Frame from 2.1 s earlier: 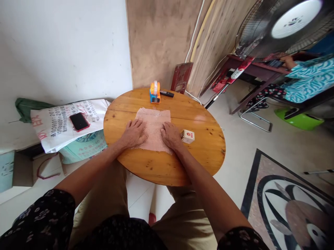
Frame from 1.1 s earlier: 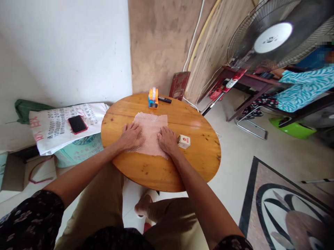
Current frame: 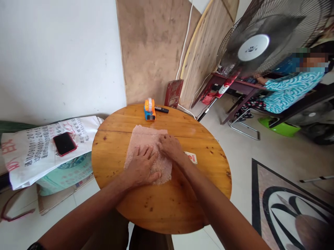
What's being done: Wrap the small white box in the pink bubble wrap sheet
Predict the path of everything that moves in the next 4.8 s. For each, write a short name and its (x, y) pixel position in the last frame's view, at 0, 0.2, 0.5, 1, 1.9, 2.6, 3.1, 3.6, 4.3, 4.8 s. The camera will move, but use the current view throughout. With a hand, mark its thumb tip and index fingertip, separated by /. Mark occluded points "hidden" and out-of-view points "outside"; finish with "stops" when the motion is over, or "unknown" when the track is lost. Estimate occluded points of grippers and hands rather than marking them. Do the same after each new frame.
small white box with red logo: (191, 158) (191, 158) (189, 159) (140, 169) (155, 152) stops
pink bubble wrap sheet: (149, 153) (151, 153) (148, 154) (144, 150) (154, 158) (154, 158) (154, 158) (154, 158) (155, 147) (154, 147)
left hand: (160, 174)/(158, 153) (163, 179)/(162, 155) (163, 181)/(161, 159) (158, 167)/(154, 155) (141, 160)/(147, 147) (142, 162)/(146, 146) (141, 163)/(146, 146) (141, 170)/(147, 159) (145, 157)/(148, 159) (149, 145)/(148, 142)
right hand: (159, 143)/(161, 139) (165, 150)/(165, 146) (187, 163)/(186, 149) (140, 181)/(139, 164) (157, 159)/(153, 147) (156, 160)/(154, 151) (156, 161)/(153, 151) (154, 160)/(153, 151) (162, 148)/(157, 143) (159, 150)/(161, 150)

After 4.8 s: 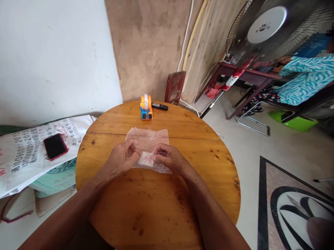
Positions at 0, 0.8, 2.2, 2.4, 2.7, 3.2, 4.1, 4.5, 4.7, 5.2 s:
small white box with red logo: (147, 159) (147, 157) (147, 162) (147, 162) (147, 162) (144, 163) stops
left hand: (140, 151)/(140, 147) (137, 167)/(140, 172) (146, 158)/(142, 160) (146, 158)/(142, 158) (146, 156)/(143, 156) unknown
right hand: (151, 157)/(155, 156) (150, 166)/(145, 152) (157, 158)/(163, 161) (160, 158)/(164, 160) (158, 155)/(153, 154) (147, 163)/(145, 161) (145, 165)/(140, 159) (145, 165)/(139, 162) stops

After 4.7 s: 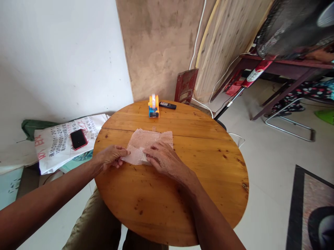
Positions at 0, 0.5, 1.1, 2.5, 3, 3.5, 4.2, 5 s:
small white box with red logo: (146, 156) (146, 158) (151, 158) (151, 158) (152, 159) (150, 159) (150, 159) (150, 154)
pink bubble wrap sheet: (147, 147) (150, 146) (155, 146) (157, 148) (154, 147) (151, 146) (150, 145) (152, 148)
left hand: (133, 152)/(126, 154) (143, 150)/(137, 151) (145, 156)/(148, 159) (146, 158)/(151, 161) (147, 157)/(151, 161) (148, 157)/(151, 153) (152, 154)/(146, 156) (148, 160)/(148, 157)
right hand: (148, 158)/(143, 155) (148, 158)/(144, 157) (151, 159)/(148, 142) (166, 159)/(173, 166) (161, 154)/(165, 158) (153, 152)/(150, 153) (152, 162)/(151, 150) (161, 140)/(153, 135)

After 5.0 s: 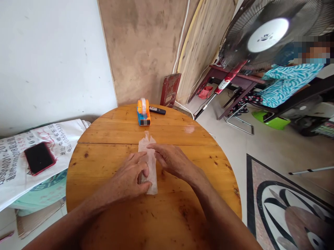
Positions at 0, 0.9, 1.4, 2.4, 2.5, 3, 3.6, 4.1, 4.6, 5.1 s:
small white box with red logo: (147, 172) (148, 173) (148, 173) (148, 173) (147, 173) (147, 173) (146, 174) (147, 186) (147, 182) (149, 173)
pink bubble wrap sheet: (148, 165) (148, 168) (148, 166) (148, 165) (148, 164) (149, 163) (147, 175) (147, 187) (147, 181) (149, 172)
left hand: (145, 181)/(145, 178) (148, 181)/(156, 175) (148, 181)/(156, 176) (148, 182)/(154, 174) (148, 182)/(154, 174) (147, 182)/(154, 173) (144, 178)/(140, 164) (141, 183)/(145, 179) (142, 184)/(148, 177) (146, 166)/(148, 168)
right hand: (158, 154)/(147, 148) (150, 155)/(145, 147) (149, 148)/(152, 146) (150, 145)/(151, 147) (149, 145)/(149, 146) (147, 144)/(150, 145) (151, 168)/(153, 171) (149, 189)/(144, 192) (148, 192)/(141, 193) (153, 155)/(154, 163)

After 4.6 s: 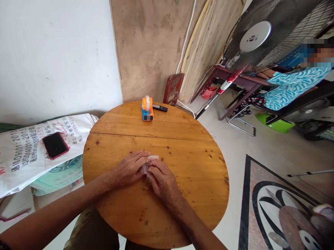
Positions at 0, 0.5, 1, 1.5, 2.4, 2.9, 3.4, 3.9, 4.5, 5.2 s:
small white box with red logo: (149, 165) (151, 159) (150, 157) (151, 159) (155, 164) (154, 165) (150, 161) stops
pink bubble wrap sheet: (149, 165) (151, 158) (150, 156) (151, 158) (155, 163) (154, 164) (150, 161) stops
left hand: (145, 168)/(151, 162) (149, 154)/(151, 156) (151, 152)/(150, 152) (153, 159)/(157, 150) (157, 167)/(160, 157) (157, 165)/(158, 157) (152, 157)/(153, 157) (148, 157)/(151, 155) (147, 155)/(149, 150) (148, 154)/(148, 149)
right hand: (150, 172)/(145, 173) (156, 144)/(156, 151) (153, 157)/(153, 143) (160, 151)/(158, 141) (160, 146)/(161, 141) (159, 149)/(158, 147) (153, 153)/(149, 153) (153, 154)/(147, 153) (154, 158)/(146, 158) (160, 153)/(157, 150)

